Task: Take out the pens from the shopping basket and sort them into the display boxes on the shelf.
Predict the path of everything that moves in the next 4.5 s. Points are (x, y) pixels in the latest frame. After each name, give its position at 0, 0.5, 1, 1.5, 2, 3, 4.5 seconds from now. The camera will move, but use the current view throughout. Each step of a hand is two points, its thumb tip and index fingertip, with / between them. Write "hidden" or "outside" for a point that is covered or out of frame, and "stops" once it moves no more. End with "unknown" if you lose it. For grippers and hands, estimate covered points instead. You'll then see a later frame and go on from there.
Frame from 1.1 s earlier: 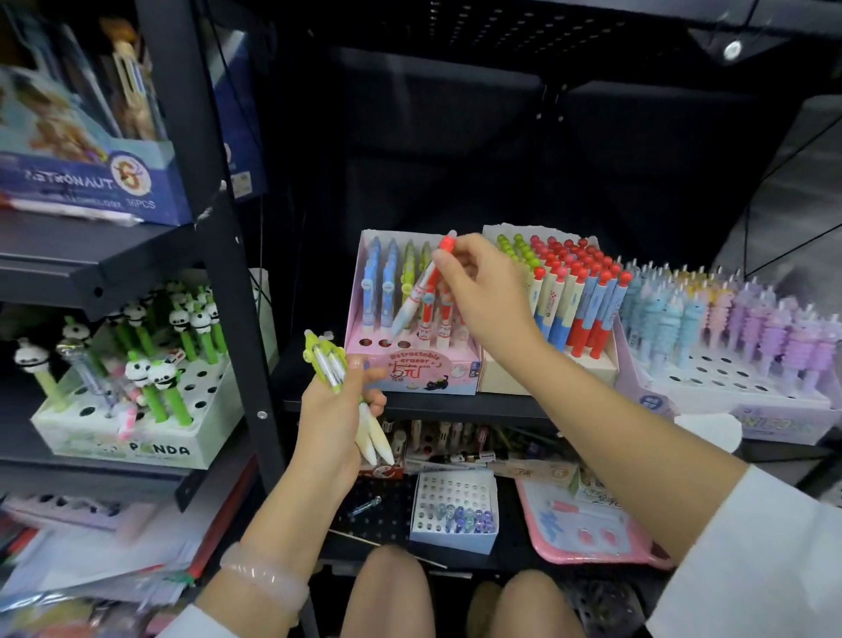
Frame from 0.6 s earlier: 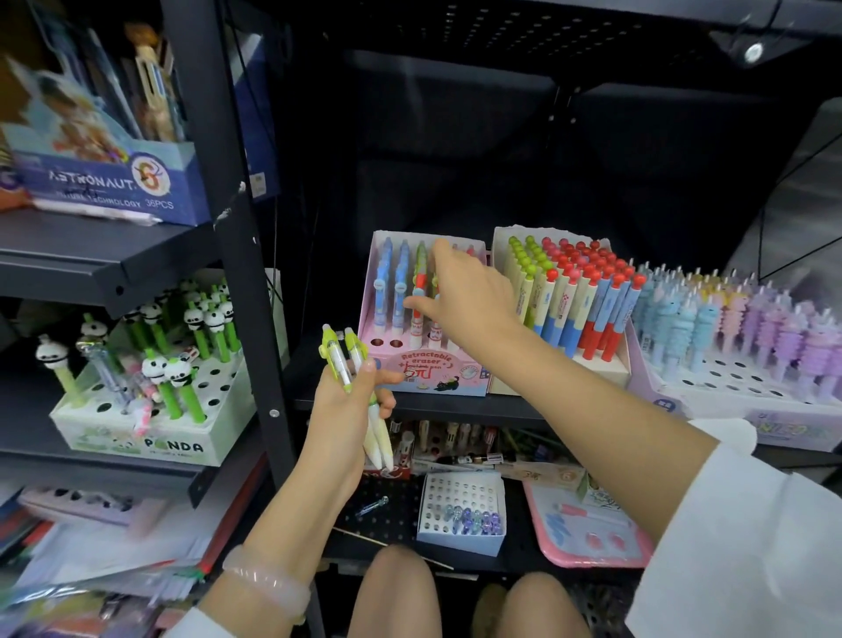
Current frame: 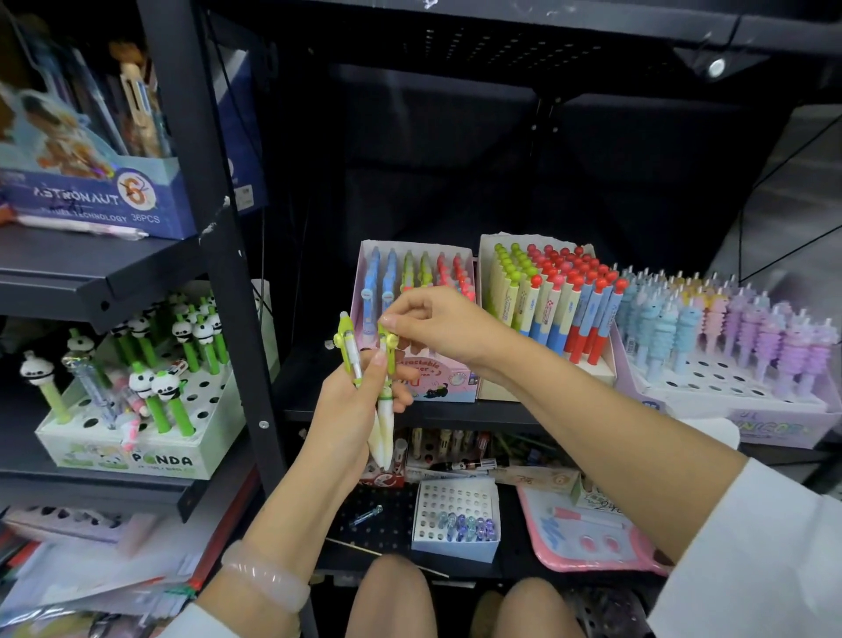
green and white pen: (385, 395) (390, 311) (388, 315) stops
green and white pen: (358, 380) (324, 389) (350, 374) (371, 291) (366, 319) hidden hidden
left hand: (383, 346)/(401, 348) (340, 356)/(349, 372) (356, 343)/(367, 352) (325, 342)/(321, 322) (344, 359)/(354, 345) outside (702, 479)/(710, 495)
right hand: (380, 320)/(379, 329) (392, 251)/(398, 259) (339, 302)/(344, 296) (364, 247)/(375, 242) (351, 291)/(357, 274) outside (732, 416)/(726, 402)

